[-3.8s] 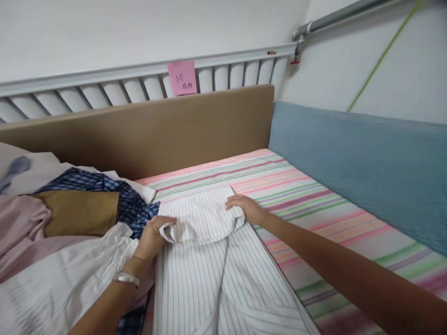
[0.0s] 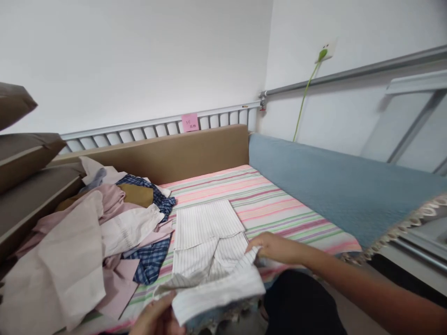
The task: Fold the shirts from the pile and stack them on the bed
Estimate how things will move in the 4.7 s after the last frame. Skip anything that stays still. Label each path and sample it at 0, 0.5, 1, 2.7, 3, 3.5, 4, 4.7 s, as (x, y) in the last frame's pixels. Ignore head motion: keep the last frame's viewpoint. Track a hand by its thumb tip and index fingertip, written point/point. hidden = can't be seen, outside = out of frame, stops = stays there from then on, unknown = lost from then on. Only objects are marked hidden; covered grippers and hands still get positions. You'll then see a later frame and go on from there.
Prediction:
white pinstriped collared shirt: (210, 261) (209, 230) (212, 230) (230, 211) (265, 195) (283, 190) (286, 187) (284, 186)
left hand: (177, 280)/(179, 287) (182, 215)/(183, 217) (202, 240)/(202, 227) (191, 209)/(189, 212) (230, 188)/(227, 190) (252, 179)/(246, 174) (235, 188)/(231, 189) (240, 187)/(237, 187)
right hand: (256, 254)/(247, 260) (223, 207)/(225, 211) (225, 207)/(225, 209) (240, 213)/(239, 214) (276, 202)/(272, 200) (290, 206)/(291, 205) (289, 207)/(288, 206) (274, 210)/(273, 209)

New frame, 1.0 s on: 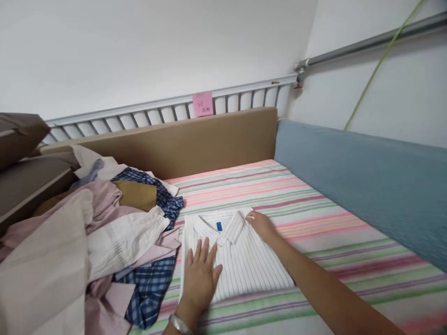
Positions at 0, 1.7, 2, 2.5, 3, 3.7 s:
white pinstriped collared shirt: (234, 259) (265, 236) (332, 218) (352, 207) (367, 204) (362, 202)
left hand: (217, 265)/(217, 245) (201, 216)/(200, 219) (255, 192)/(250, 194) (282, 178)/(273, 171) (259, 190)/(253, 191) (266, 188)/(260, 188)
right hand: (247, 216)/(246, 218) (270, 228)/(268, 230) (331, 220)/(320, 214) (349, 225)/(347, 222) (348, 227)/(343, 224) (320, 227)/(316, 224)

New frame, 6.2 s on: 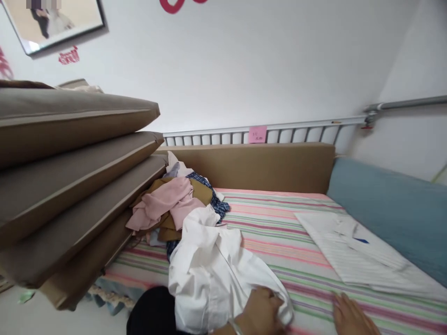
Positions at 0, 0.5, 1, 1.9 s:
white blouse with lace-trimmed sleeves: (217, 274) (224, 277) (231, 261) (215, 254)
left hand: (287, 331)/(286, 310) (181, 267)/(177, 254) (186, 231)/(189, 222) (206, 262)/(206, 252)
right hand: (336, 309)/(331, 296) (315, 291)/(313, 284) (294, 261)/(289, 254) (221, 289)/(214, 269)

